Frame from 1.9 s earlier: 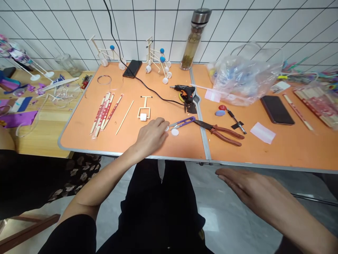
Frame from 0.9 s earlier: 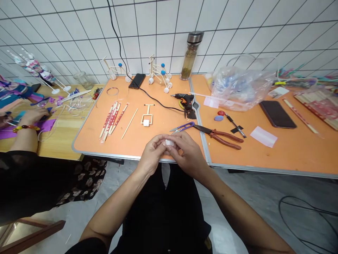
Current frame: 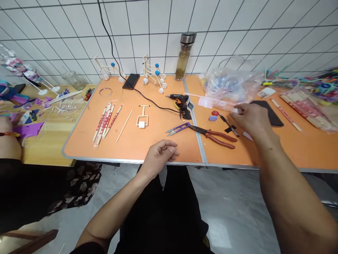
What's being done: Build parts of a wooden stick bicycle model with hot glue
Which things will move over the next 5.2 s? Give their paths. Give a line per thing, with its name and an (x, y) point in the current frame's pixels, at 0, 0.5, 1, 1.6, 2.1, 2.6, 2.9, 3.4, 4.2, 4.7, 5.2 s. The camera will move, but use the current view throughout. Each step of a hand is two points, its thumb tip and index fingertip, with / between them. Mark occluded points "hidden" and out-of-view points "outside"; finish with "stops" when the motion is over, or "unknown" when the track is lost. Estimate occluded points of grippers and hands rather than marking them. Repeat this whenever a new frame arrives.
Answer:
white plastic discs: (199, 134) (218, 123) (233, 114) stops
left hand: (179, 147)/(177, 147) (181, 145)/(182, 144) (218, 106)/(215, 109) (181, 97)/(182, 112) (182, 97)/(183, 111) (181, 96)/(181, 111) (179, 96)/(182, 110) (179, 98)/(181, 111) (179, 97)/(181, 112) (186, 102)/(186, 115) (178, 96)/(182, 114)

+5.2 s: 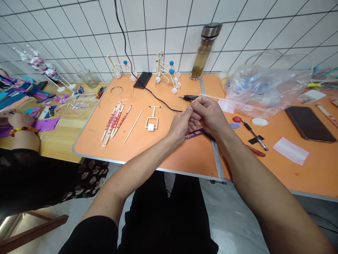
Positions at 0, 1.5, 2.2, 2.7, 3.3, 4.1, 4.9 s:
left hand: (194, 98)/(197, 118) (206, 124)/(199, 131) (145, 120)/(147, 118) (149, 123)/(150, 120) (148, 117)/(147, 112) (146, 118)/(146, 113) (146, 119)/(147, 114)
right hand: (192, 101)/(195, 108) (192, 99)/(195, 107) (176, 112)/(180, 113) (178, 113)/(180, 114) (177, 113)/(180, 114) (173, 121)/(172, 122) (154, 120)/(154, 119)

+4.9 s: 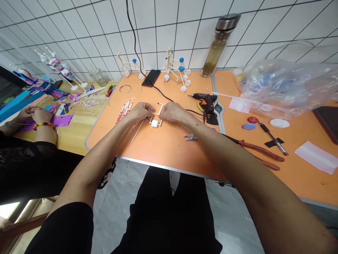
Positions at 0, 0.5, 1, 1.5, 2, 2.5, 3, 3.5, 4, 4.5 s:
wooden stick fork with white wheel: (158, 116) (159, 115) (164, 109) (165, 109) stops
left hand: (153, 117)/(155, 112) (152, 115)/(154, 112) (158, 109)/(157, 107) (163, 109)/(160, 112) (163, 108)/(159, 110) (164, 107)/(160, 109) (162, 106)/(158, 109) (163, 107)/(159, 109) (161, 110)/(161, 108) (162, 110)/(160, 108)
right hand: (162, 119)/(162, 117) (164, 117)/(164, 118) (167, 111)/(167, 112) (163, 112)/(168, 111) (169, 98)/(170, 107) (164, 99)/(168, 107) (165, 108)/(169, 109) stops

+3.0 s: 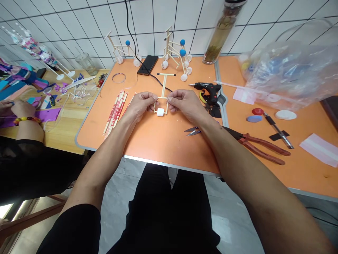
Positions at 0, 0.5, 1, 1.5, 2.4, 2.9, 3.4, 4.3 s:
right hand: (164, 100)/(168, 100) (162, 97)/(167, 101) (163, 98)/(168, 101) (162, 98)/(168, 101) (165, 90)/(169, 99) (162, 97)/(168, 100) stops

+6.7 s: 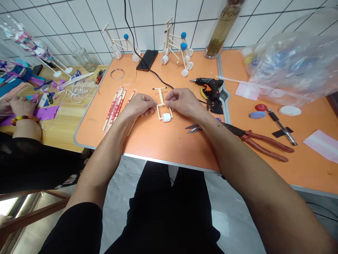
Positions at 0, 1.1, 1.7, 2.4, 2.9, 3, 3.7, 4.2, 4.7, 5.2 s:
wooden stick fork with white wheel: (163, 105) (162, 109) (163, 110) (163, 102) (163, 92) (164, 91) (174, 87) (173, 90) (169, 94) (172, 95)
left hand: (159, 105)/(155, 111) (151, 102)/(158, 100) (159, 107)/(162, 109) (154, 104)/(157, 103) (160, 98)/(159, 97) (162, 97)/(161, 95) (173, 93)/(171, 93) (176, 91)/(173, 97) (173, 91)/(168, 98) (176, 91)/(170, 98)
right hand: (167, 106)/(166, 103) (179, 104)/(179, 103) (188, 99)/(184, 99) (185, 95)/(188, 92) (177, 99)/(181, 96) (173, 99)/(178, 96) (166, 91)/(177, 97) (169, 92)/(179, 99) (172, 87)/(179, 97) (175, 84)/(182, 94)

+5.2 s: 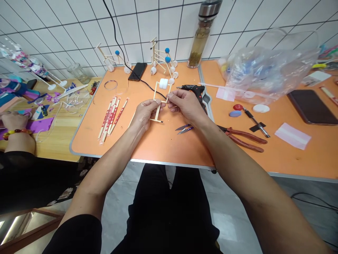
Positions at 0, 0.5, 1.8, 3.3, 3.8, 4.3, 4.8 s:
wooden stick fork with white wheel: (160, 102) (160, 101) (159, 101) (156, 98) (155, 98) (150, 86) (149, 87)
black hot glue gun: (196, 92) (196, 92) (196, 92) (196, 92) (194, 92) (197, 89) (191, 78)
left hand: (164, 98)/(160, 104) (163, 99)/(160, 104) (161, 100)/(160, 102) (159, 97)/(156, 100) (158, 96)/(154, 99) (151, 84)/(150, 87) (151, 85)/(149, 88)
right hand: (162, 93)/(169, 100) (162, 97)/(169, 102) (161, 96)/(167, 102) (213, 75)/(215, 75) (193, 98)/(199, 90) (194, 95)/(201, 86) (191, 92)/(198, 85)

